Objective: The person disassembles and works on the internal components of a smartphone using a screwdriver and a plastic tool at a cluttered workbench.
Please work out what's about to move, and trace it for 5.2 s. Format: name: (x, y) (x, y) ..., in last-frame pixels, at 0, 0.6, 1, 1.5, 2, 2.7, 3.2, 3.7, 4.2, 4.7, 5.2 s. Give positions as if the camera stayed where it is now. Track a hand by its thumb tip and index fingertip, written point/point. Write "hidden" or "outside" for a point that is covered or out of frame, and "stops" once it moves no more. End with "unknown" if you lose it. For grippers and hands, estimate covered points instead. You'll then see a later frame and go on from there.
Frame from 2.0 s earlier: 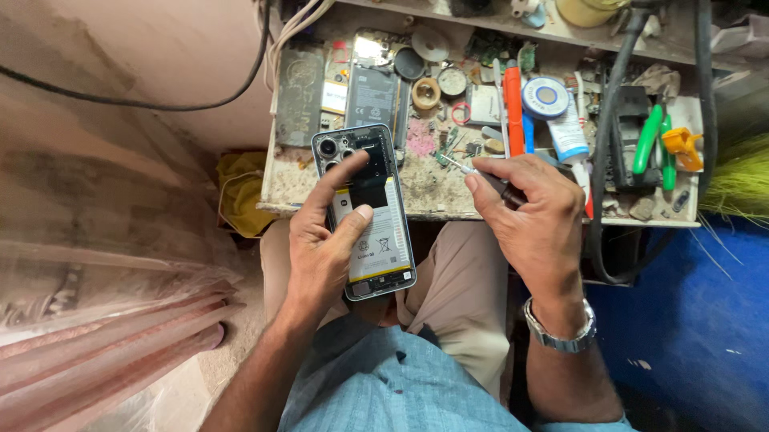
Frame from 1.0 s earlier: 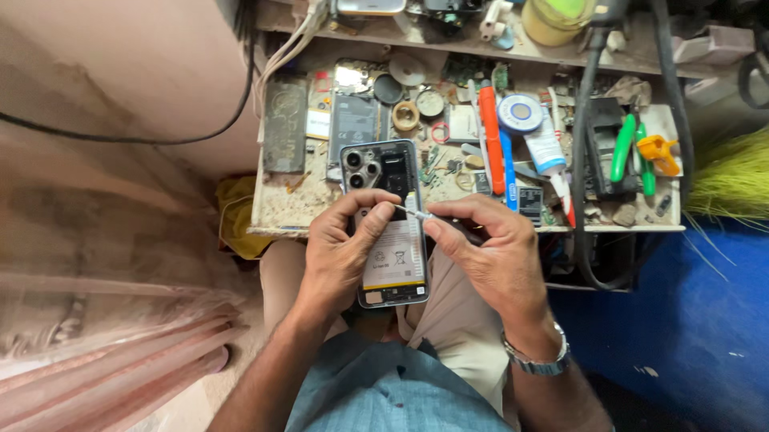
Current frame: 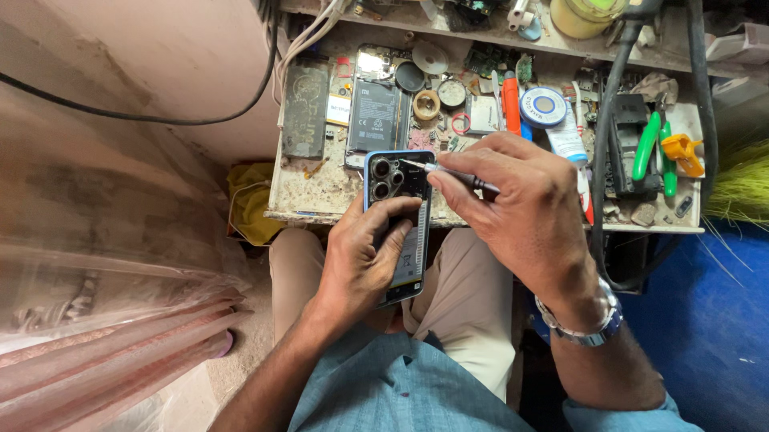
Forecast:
blue smartphone with back cover removed: (398, 226) (391, 222) (390, 216) (390, 217) (393, 215) (393, 214) (357, 209) (357, 211) (387, 200) (385, 203) (383, 205)
small precision screwdriver: (457, 176) (448, 169) (448, 160) (449, 164) (443, 163) (456, 163) (484, 176) (483, 175) (444, 196) (451, 196) (443, 200)
left hand: (408, 227)/(414, 203) (401, 221)/(409, 197) (396, 218)/(408, 188) (392, 228)/(408, 191) (392, 229)/(410, 192) (394, 225)/(412, 190) (369, 202)/(374, 186) (365, 201)/(368, 181) (394, 190)/(401, 178) (382, 184)/(395, 183) (378, 184)/(393, 185)
right hand: (435, 176)/(443, 154) (426, 178)/(436, 155) (416, 167)/(434, 142) (422, 166)/(436, 150) (425, 170)/(435, 138) (424, 169)/(435, 126) (457, 175)/(466, 162) (456, 177)/(464, 162) (432, 197)/(431, 188) (431, 208)/(439, 186) (422, 212)/(429, 188)

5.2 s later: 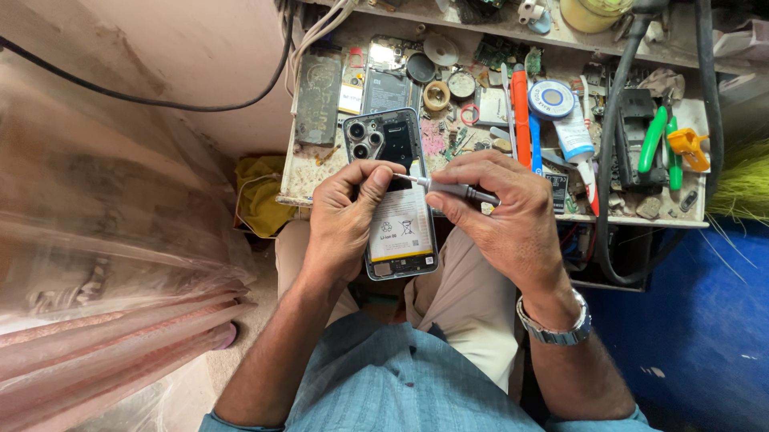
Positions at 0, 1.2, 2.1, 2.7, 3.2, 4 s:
small precision screwdriver: (451, 188) (440, 193) (437, 185) (418, 186) (425, 180) (425, 189)
left hand: (385, 173)/(401, 174) (401, 192)/(325, 116) (399, 193)/(326, 120) (390, 197)/(321, 123) (391, 194)/(324, 117) (393, 197)/(330, 119)
right hand: (430, 200)/(437, 176) (421, 196)/(426, 180) (409, 193)/(424, 170) (404, 190)/(420, 166) (408, 197)/(420, 163) (415, 190)/(422, 151)

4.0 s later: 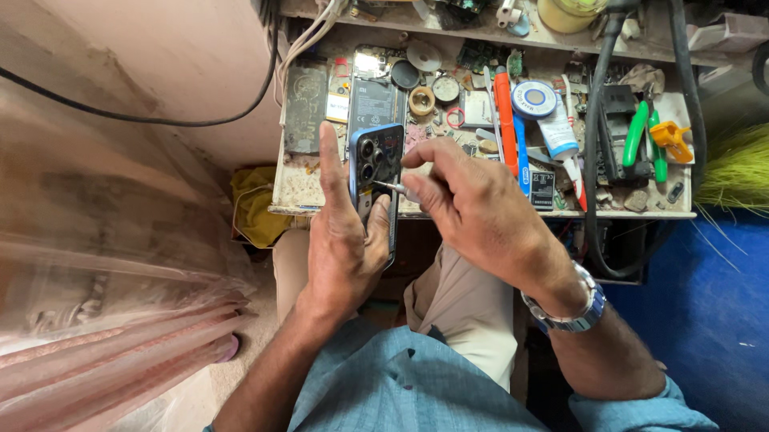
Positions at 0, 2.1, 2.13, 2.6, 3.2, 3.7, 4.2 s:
blue smartphone with back cover removed: (376, 198) (584, 333) (584, 332) (702, 361) (736, 371) (563, 242) (332, 187)
small precision screwdriver: (412, 193) (629, 346) (629, 346) hidden hidden hidden (486, 197)
thin black power cord: hidden hidden hidden (374, 168) (103, 118) stops
right hand: (403, 195)/(408, 156) (608, 352)/(592, 338) (610, 350)/(595, 337) (681, 362)/(675, 352) (693, 367)/(696, 361) (586, 272)/(583, 260) (457, 195)/(468, 179)

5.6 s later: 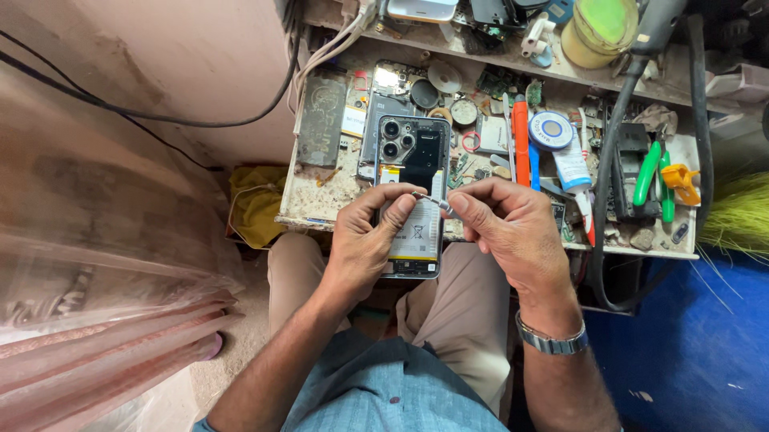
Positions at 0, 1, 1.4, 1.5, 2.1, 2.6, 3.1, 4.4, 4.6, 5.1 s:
small precision screwdriver: (454, 208) (484, 201) (481, 196) (480, 197) (462, 188) (473, 188) (473, 186) (475, 207) (470, 215) (469, 214)
left hand: (411, 203)/(422, 195) (414, 210)/(417, 201) (416, 215)/(421, 205) (417, 219)/(421, 207) (413, 220)/(420, 201) (412, 220)/(419, 202) (411, 214)/(417, 198) (399, 203)/(410, 198) (403, 207)/(413, 201) (405, 208)/(415, 202)
right hand: (457, 200)/(452, 199) (459, 203)/(471, 192) (455, 197)/(469, 184) (453, 198)/(466, 186) (450, 191)/(471, 171) (450, 184)/(470, 162) (452, 184)/(465, 151) (454, 217)/(462, 195) (451, 225)/(459, 204) (451, 225)/(461, 204)

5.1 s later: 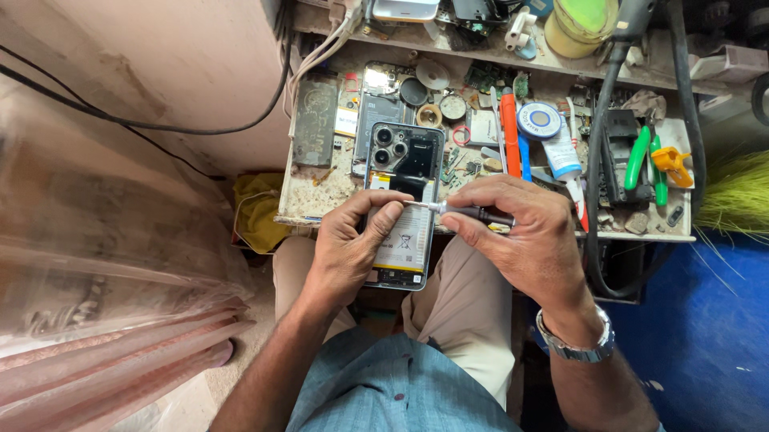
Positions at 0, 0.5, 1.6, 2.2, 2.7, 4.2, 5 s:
small precision screwdriver: (463, 211) (467, 212) (469, 215) (490, 193) (482, 191) (476, 180) (475, 187)
left hand: (399, 209)/(410, 202) (401, 213)/(406, 205) (406, 212)/(411, 204) (404, 218)/(408, 199) (402, 226)/(409, 206) stops
right hand: (446, 223)/(454, 202) (452, 224)/(458, 201) (449, 228)/(453, 208) (470, 193)/(478, 180) (461, 194)/(469, 181) (462, 181)/(471, 164) (464, 177)/(472, 157)

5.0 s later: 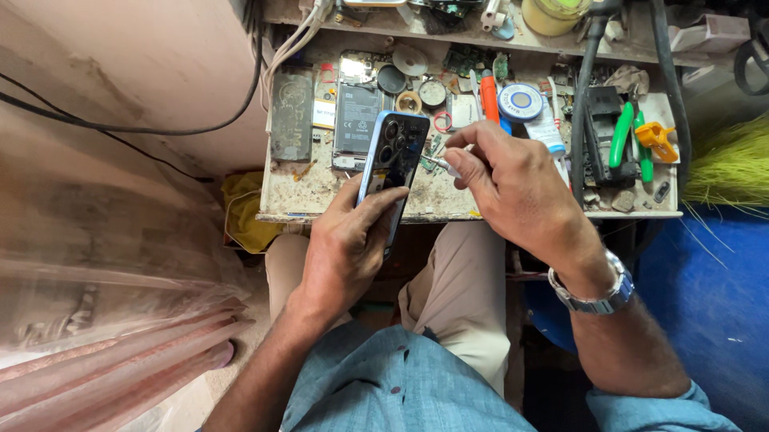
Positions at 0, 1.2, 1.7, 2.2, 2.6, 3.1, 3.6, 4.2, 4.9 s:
blue smartphone with back cover removed: (389, 187) (368, 189) (399, 194) (401, 199) (395, 198) (397, 200) (395, 196) (392, 192) (391, 188)
small precision screwdriver: (457, 170) (485, 181) (452, 208) (455, 212) (458, 180) (444, 159) (441, 162) (443, 165) (428, 162)
left hand: (390, 212)/(404, 189) (378, 197)/(379, 179) (400, 200)/(408, 197) (398, 204)/(406, 201) (403, 211)/(405, 197) (401, 219)/(409, 200) (395, 227)/(408, 197) (389, 223)/(405, 194) (388, 226)/(404, 195)
right hand: (445, 161)/(452, 140) (469, 184)/(484, 173) (436, 213)/(449, 197) (434, 221)/(446, 203) (440, 185)/(452, 169) (415, 164)/(432, 149) (414, 175)/(433, 143) (415, 169)/(434, 145) (419, 165)/(435, 137)

